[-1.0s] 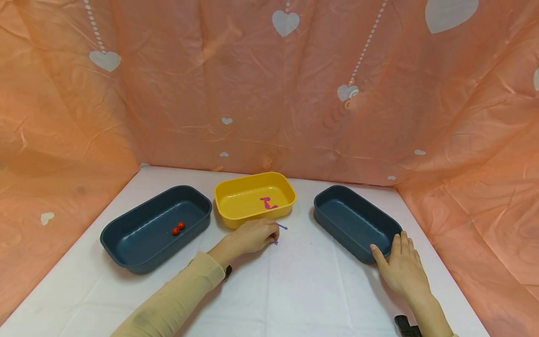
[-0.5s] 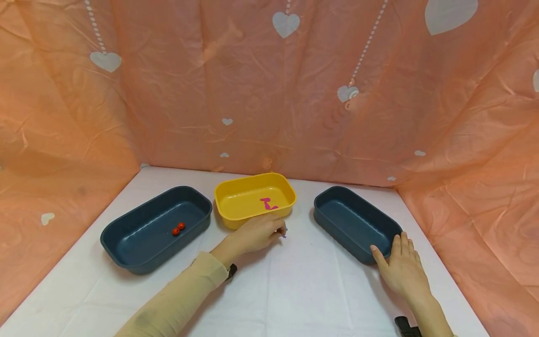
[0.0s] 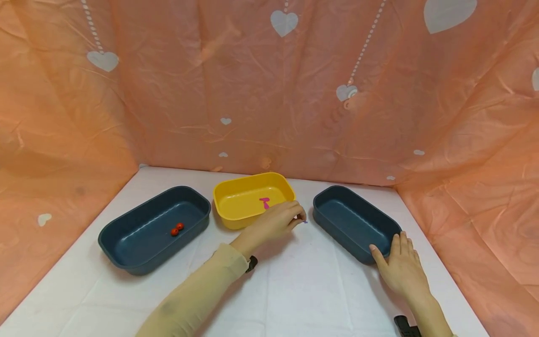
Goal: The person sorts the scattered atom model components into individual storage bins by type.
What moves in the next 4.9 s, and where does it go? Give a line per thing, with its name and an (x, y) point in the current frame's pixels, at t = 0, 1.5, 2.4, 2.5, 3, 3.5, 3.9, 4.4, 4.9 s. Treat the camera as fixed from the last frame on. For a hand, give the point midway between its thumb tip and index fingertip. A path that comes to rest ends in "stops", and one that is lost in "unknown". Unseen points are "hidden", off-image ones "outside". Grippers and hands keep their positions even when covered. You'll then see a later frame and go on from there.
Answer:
left hand: (300, 223) (334, 209) (309, 216) (305, 217) (292, 227) (286, 231) (285, 235) stops

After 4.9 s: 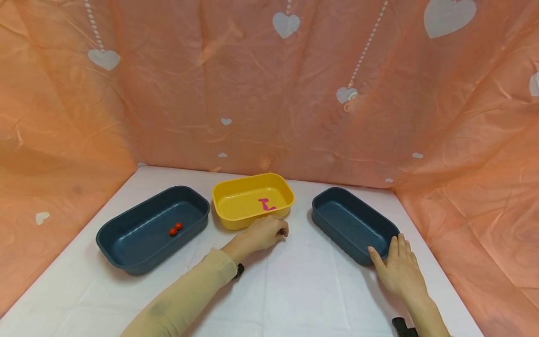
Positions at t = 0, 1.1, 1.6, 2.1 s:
left hand: (283, 240) (329, 210) (332, 211) (325, 211)

